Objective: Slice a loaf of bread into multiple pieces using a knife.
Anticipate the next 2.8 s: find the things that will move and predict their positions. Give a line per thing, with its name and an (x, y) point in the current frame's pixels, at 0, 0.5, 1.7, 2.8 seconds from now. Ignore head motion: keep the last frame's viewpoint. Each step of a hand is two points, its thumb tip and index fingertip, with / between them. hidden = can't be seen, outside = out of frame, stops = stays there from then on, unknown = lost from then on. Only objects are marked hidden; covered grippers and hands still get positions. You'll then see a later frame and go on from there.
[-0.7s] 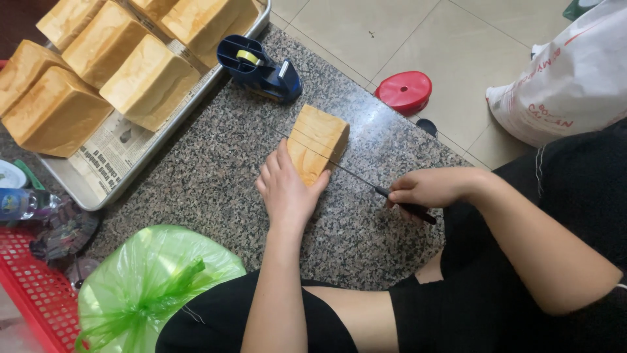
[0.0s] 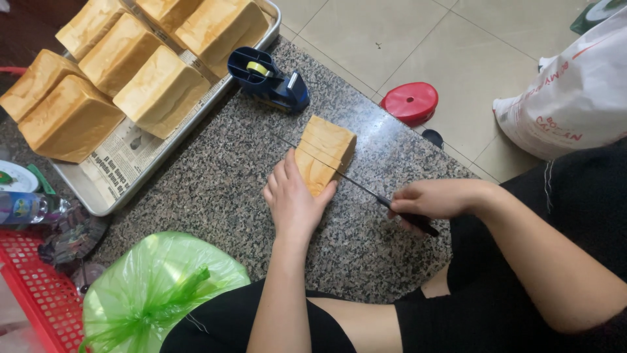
black-handled knife: (365, 190) (349, 180) (354, 187) (375, 196)
right hand: (391, 204)/(404, 229) (374, 196)/(387, 217) (380, 203)/(391, 222) (390, 211)/(412, 233)

